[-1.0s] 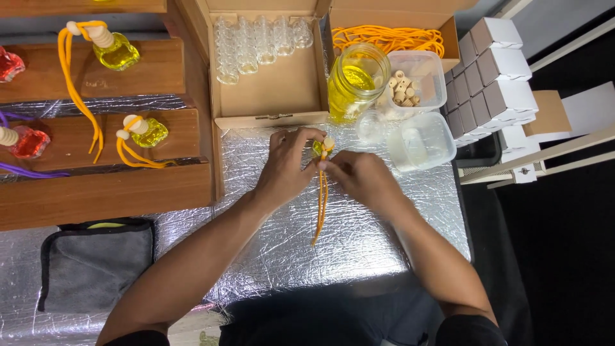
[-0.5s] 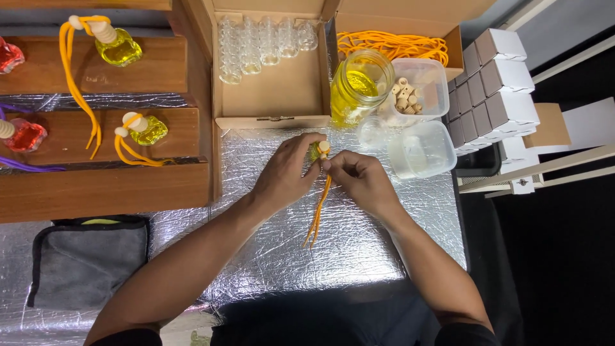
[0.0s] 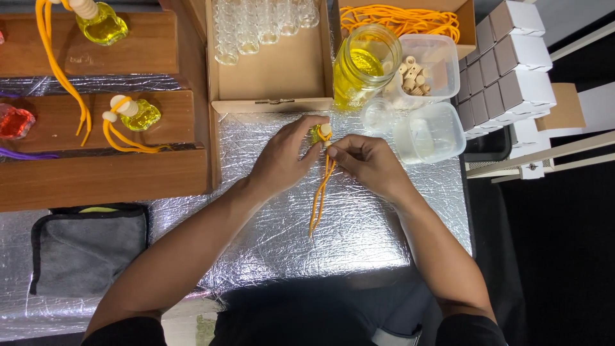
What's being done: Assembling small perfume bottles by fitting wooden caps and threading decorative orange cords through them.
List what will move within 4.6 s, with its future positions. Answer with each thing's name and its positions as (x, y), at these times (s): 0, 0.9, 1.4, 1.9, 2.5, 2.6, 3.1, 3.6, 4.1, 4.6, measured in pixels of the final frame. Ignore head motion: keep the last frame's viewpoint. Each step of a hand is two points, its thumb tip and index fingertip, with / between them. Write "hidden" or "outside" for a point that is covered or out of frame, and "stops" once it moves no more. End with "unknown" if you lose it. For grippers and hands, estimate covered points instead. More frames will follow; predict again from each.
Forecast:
left hand: (316, 146)/(327, 125) (323, 136)/(325, 148) (324, 136)/(328, 146) (320, 139)/(318, 153) (301, 143)/(301, 152) (301, 141)/(303, 151) (306, 145)/(304, 151) (305, 142)/(310, 149) (305, 139)/(311, 139) (307, 143)/(313, 143)
right hand: (332, 153)/(328, 158) (317, 157)/(315, 157) (314, 153)/(308, 159) (332, 138)/(330, 115) (318, 155)/(319, 138) (316, 155)/(320, 139) (314, 152)/(321, 136) (318, 151)/(324, 135) stops

